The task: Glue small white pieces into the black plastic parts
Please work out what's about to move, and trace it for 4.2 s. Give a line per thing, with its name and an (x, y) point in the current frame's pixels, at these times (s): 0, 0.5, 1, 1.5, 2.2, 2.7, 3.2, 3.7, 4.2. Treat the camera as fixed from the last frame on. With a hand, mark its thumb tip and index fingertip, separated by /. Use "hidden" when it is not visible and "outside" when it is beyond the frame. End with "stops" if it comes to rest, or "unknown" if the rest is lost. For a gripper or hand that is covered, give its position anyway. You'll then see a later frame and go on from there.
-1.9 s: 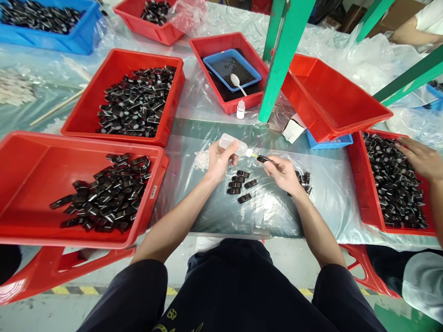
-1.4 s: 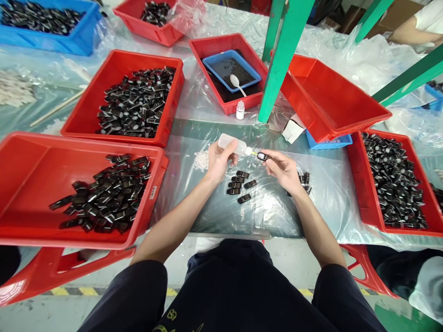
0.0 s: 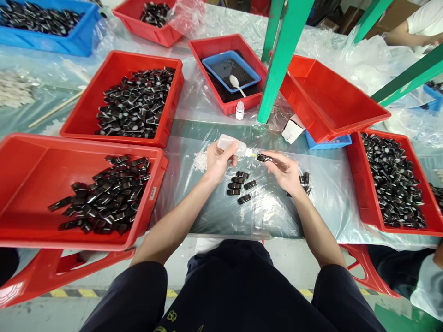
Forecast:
translucent glue bottle: (233, 145) (233, 145) (228, 142) stops
black plastic part: (262, 158) (263, 158) (263, 156) (250, 184) stops
black plastic part: hidden hidden hidden hidden (292, 176) (291, 163) (275, 152) (284, 153) (278, 155)
left hand: (242, 140)/(238, 148) (242, 139)/(238, 147) (232, 133)/(232, 145) (222, 125)/(229, 143) (224, 126)/(227, 142) stops
right hand: (263, 161)/(258, 154) (262, 161)/(258, 154) (261, 160)/(259, 155) (253, 186)/(252, 183) (286, 178)/(291, 177) (284, 164)/(289, 167) (277, 154)/(277, 152) (276, 158)/(280, 154) (272, 154)/(276, 160)

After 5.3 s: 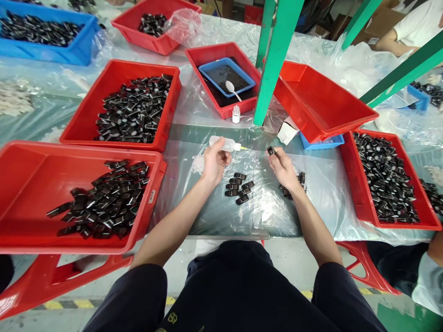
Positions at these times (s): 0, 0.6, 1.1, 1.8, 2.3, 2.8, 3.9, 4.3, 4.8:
translucent glue bottle: (224, 144) (228, 146) stops
black plastic part: (271, 151) (260, 158) stops
left hand: (226, 132)/(227, 146) (233, 139)/(231, 149) (238, 141)/(234, 150) stops
right hand: (265, 153)/(261, 156) (260, 161)/(254, 160) (259, 162)/(253, 159) (260, 163)/(253, 161) (260, 163)/(254, 162) (260, 163)/(254, 162) (261, 161)/(255, 155) stops

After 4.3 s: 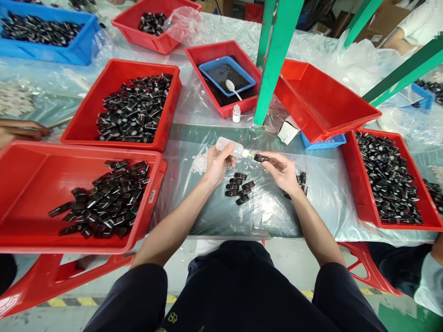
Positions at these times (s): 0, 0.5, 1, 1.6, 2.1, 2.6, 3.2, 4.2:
black plastic part: (260, 158) (259, 158) (259, 158) (259, 159) (255, 163) (254, 178) stops
black plastic part: hidden hidden hidden hidden hidden hidden (283, 169) (274, 161)
left hand: (238, 141)/(236, 150) (239, 142)/(236, 151) (240, 143)/(236, 152) (239, 142)/(235, 151) (227, 133)/(227, 147) (228, 133)/(227, 147) (229, 132)/(228, 147) (232, 137)/(230, 149)
right hand: (260, 161)/(256, 155) (261, 162)/(256, 156) (260, 162)/(256, 156) (260, 162)/(256, 156) (255, 165)/(254, 161) (262, 171)/(265, 171) (275, 172)/(286, 173) (266, 160)/(266, 164)

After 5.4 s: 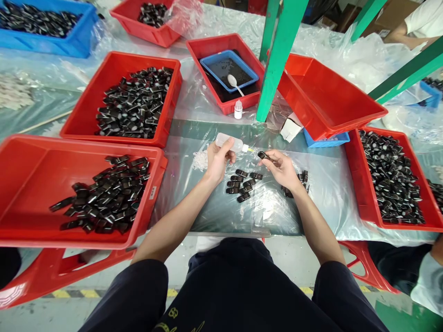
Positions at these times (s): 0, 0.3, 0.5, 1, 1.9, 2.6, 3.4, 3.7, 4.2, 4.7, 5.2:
black plastic part: (263, 155) (262, 155) (261, 156) (261, 158) (260, 158) (262, 155) (262, 156) (262, 156) (261, 154) (252, 165) (258, 174)
right hand: (262, 159)/(260, 160) (260, 160)/(259, 160) (260, 160)/(259, 160) (261, 161)/(259, 162) (261, 162)/(259, 162) (263, 159)/(257, 153) (260, 160)/(257, 154) (261, 160)/(257, 154) (261, 159)/(260, 153) (251, 168)/(249, 166) (252, 177)/(253, 177)

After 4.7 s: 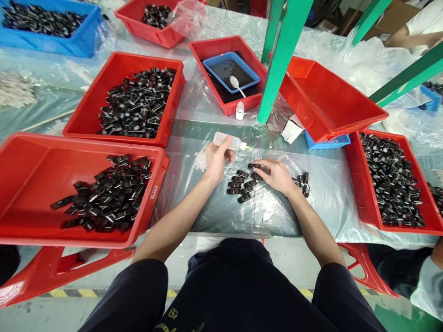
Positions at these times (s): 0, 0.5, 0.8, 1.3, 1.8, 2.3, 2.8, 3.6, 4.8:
black plastic part: (254, 166) (260, 175) (254, 175) stops
black plastic part: hidden hidden (305, 176) (302, 168) (262, 169) (262, 174) (282, 158) (282, 157) (270, 153)
right hand: (252, 169)/(250, 166) (252, 177)/(254, 178) (296, 156)/(302, 164) (295, 166)/(301, 169) (261, 175)/(269, 171) (262, 182)/(268, 175) (278, 163)/(274, 157) (274, 155)/(276, 155) (268, 157)/(268, 155)

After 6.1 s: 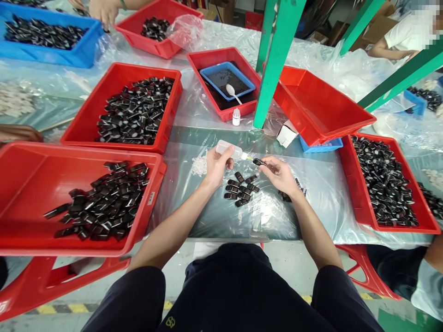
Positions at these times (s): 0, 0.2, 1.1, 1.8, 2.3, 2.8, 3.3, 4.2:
right hand: (258, 166)/(259, 165) (259, 166)/(258, 165) (257, 167)/(260, 167) (258, 167)/(260, 168) (258, 167)/(260, 168) (263, 162)/(253, 158) stops

